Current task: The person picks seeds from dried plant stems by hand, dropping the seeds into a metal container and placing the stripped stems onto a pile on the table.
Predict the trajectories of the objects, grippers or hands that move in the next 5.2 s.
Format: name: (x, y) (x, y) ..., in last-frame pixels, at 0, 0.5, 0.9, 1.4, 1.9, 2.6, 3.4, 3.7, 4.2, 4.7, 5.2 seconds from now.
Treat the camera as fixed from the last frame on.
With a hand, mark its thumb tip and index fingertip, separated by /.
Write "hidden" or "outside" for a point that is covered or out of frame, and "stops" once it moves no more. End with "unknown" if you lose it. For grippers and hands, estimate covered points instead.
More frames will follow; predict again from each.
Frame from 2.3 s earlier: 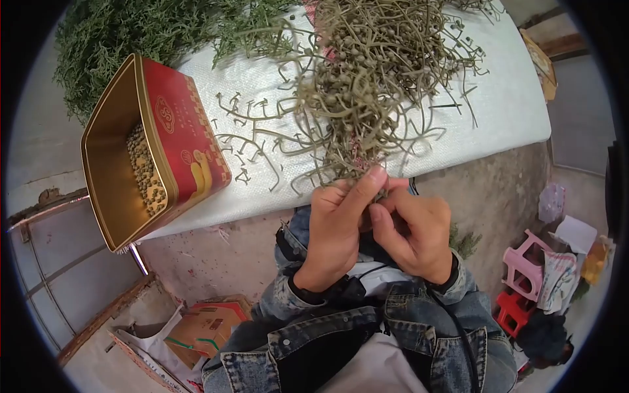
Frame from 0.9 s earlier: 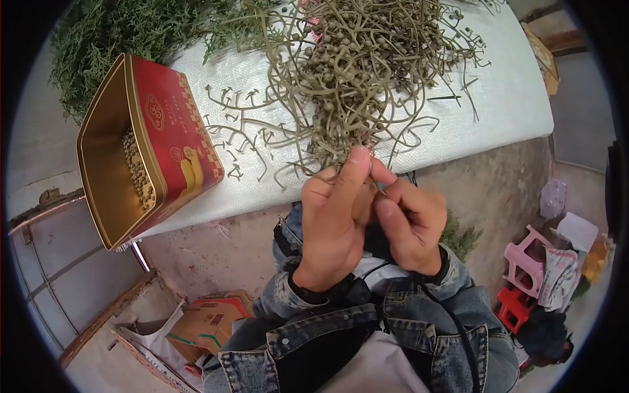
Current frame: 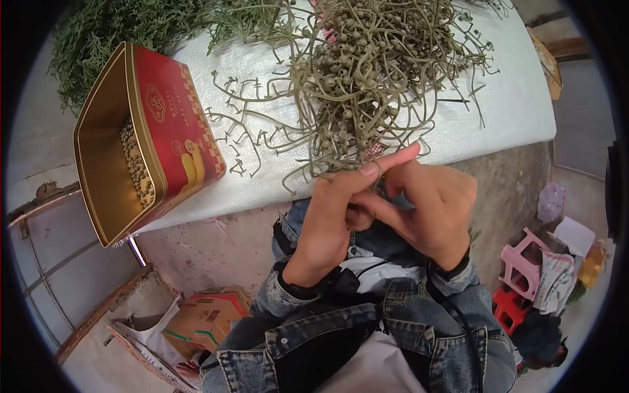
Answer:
tangled bunch of dried seed stems: (350, 103) (351, 99) (325, 98) (345, 102) (342, 107) (348, 107) (332, 99) (339, 97) stops
left hand: (366, 165)/(394, 154) (361, 146)/(398, 153) (325, 139)/(368, 176) (314, 147)/(398, 157) (333, 168)/(384, 152) (344, 165)/(387, 179) (318, 151)/(342, 196) (341, 147)/(389, 156) (328, 156)/(374, 186) (315, 155)/(384, 144) (349, 168)/(378, 148)
right hand: (369, 191)/(402, 188) (379, 190)/(391, 196) (408, 217)/(396, 232) (374, 238)/(402, 241) (341, 205)/(381, 203) (351, 209)/(364, 209) (373, 298)/(388, 283) (367, 216)/(391, 216) (367, 220)/(383, 223) (381, 190)/(393, 205) (380, 212)/(427, 203)

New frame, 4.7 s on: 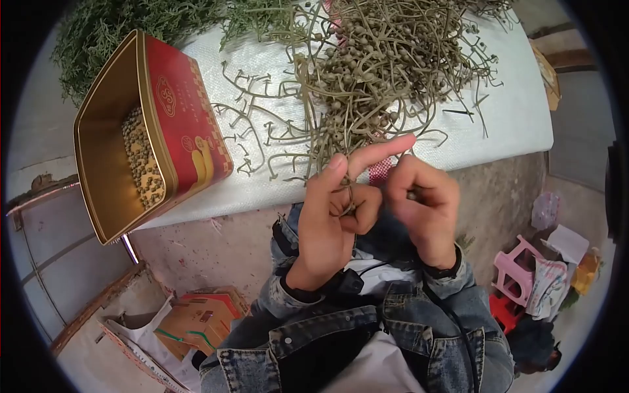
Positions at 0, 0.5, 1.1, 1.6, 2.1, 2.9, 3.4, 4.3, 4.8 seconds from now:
left hand: (332, 157)/(394, 150) (362, 171)/(388, 153) (374, 183)/(373, 173) (354, 146)/(381, 151) (328, 144)/(373, 141) (326, 150)/(366, 167) (292, 159)/(369, 189) (340, 197)/(339, 189) (306, 154)/(282, 149)
right hand: (394, 194)/(403, 209) (392, 215)/(436, 208) (368, 165)/(400, 174) (363, 203)/(376, 207) (388, 213)/(390, 220) (409, 224)/(398, 236) (415, 193)/(400, 213) (389, 182)/(399, 193) (349, 189)/(342, 178)

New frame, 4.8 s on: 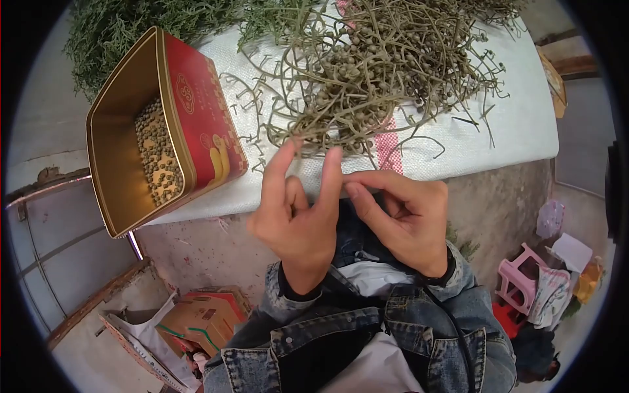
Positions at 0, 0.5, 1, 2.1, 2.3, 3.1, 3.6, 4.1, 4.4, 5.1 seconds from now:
tangled bunch of dried seed stems: (346, 98) (342, 87) (340, 99) (353, 110) (356, 110) (361, 102) (354, 102) (349, 97) (353, 100) (352, 105)
left hand: (321, 156)/(298, 150) (303, 128)/(300, 135) (309, 179)/(326, 191) (351, 181)/(371, 197) (358, 171)/(359, 199) (338, 191)/(339, 225) (367, 200)/(362, 182) (362, 180)/(363, 166) (389, 174)/(394, 183) (360, 165)/(360, 198)
right hand: (361, 190)/(355, 180) (357, 189)/(351, 185) (330, 184)/(332, 191) (353, 216)/(371, 215) (358, 214)/(371, 215) (433, 175)/(423, 202) (389, 166)/(393, 151) (400, 177)/(404, 167) (392, 191)/(398, 180) (421, 188)/(415, 203)

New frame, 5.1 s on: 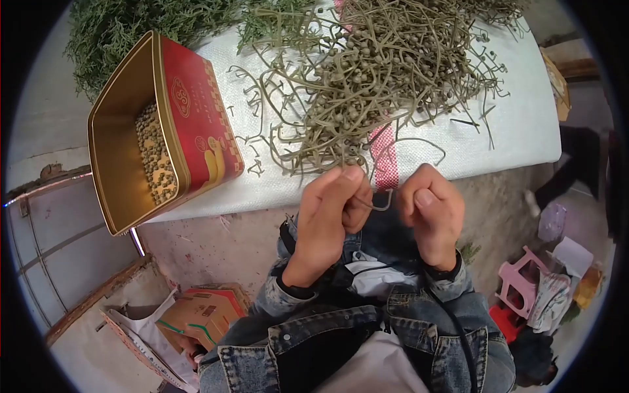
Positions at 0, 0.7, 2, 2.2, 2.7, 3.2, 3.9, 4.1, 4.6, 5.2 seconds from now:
tangled bunch of dried seed stems: (344, 108) (338, 111) (364, 110) (360, 112) (363, 113) (363, 120) (358, 118) stops
left hand: (352, 168)/(353, 201) (353, 191)/(355, 200) (358, 200)/(365, 222) (350, 183)/(367, 200) (358, 181)/(374, 193) (360, 190)/(374, 203) (376, 208)/(369, 209) (375, 206)/(366, 199) (370, 214)/(367, 199) (367, 217)/(363, 209)
right hand: (414, 193)/(408, 207) (367, 172)/(362, 208) (389, 174)/(389, 210) (383, 185)/(389, 219) (396, 178)/(406, 214) (384, 185)/(397, 218) (390, 207)/(397, 233) (480, 177)/(463, 201) (365, 205)/(396, 218) (369, 212)/(389, 222)

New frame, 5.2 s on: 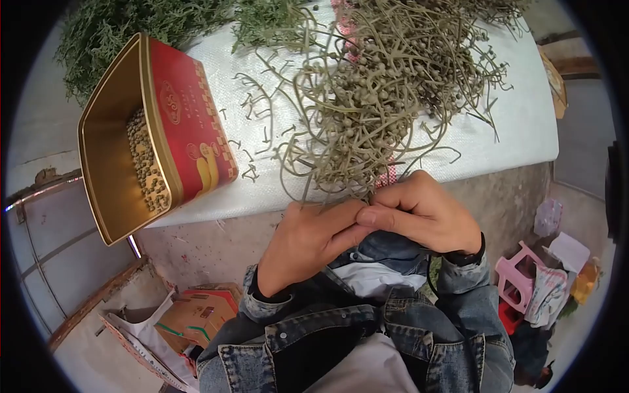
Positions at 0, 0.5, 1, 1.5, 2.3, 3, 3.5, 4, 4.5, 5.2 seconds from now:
tangled bunch of dried seed stems: (358, 120) (352, 115) (355, 120) (340, 116) (349, 118) (349, 118) (356, 122) (369, 131) (366, 125) (354, 120)
left hand: (366, 222)/(361, 214) (335, 204)/(347, 232) (374, 180)/(377, 215) (352, 176)/(353, 208) (356, 195)/(357, 222) (350, 189)/(348, 226) (348, 193)/(355, 231) (371, 185)/(384, 198) (388, 176)/(392, 190) (343, 237)/(338, 249)
right hand: (368, 218)/(388, 227) (408, 177)/(410, 221) (368, 228)/(376, 232) (394, 261)/(394, 266) (371, 192)/(363, 222) (369, 197)/(375, 226) (393, 191)/(399, 229) (383, 223)/(395, 232) (379, 217)/(391, 220) (518, 188)/(489, 216)

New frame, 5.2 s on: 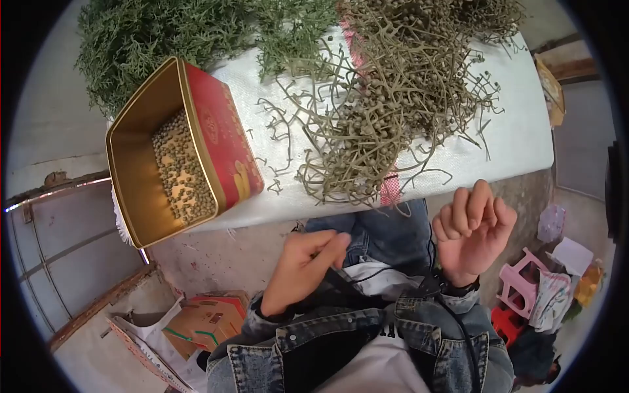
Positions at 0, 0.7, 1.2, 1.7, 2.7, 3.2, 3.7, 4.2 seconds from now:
tangled bunch of dried seed stems: (364, 142) (375, 134) (380, 139) (378, 134) (365, 140) (363, 142) (355, 145) (359, 139)
left hand: (354, 242)/(350, 252) (339, 187)/(334, 170) (348, 209)/(351, 195) (344, 194)/(349, 196) (340, 194)/(342, 208) (350, 197)/(347, 221) (356, 215)/(351, 228) (332, 199)/(351, 213)
right hand: (500, 198)/(476, 222) (351, 197)/(376, 232) (361, 198)/(361, 213) (359, 210)/(369, 214) (346, 217)/(369, 206) (364, 220)/(376, 210) (367, 207)/(373, 225) (350, 184)/(332, 215)

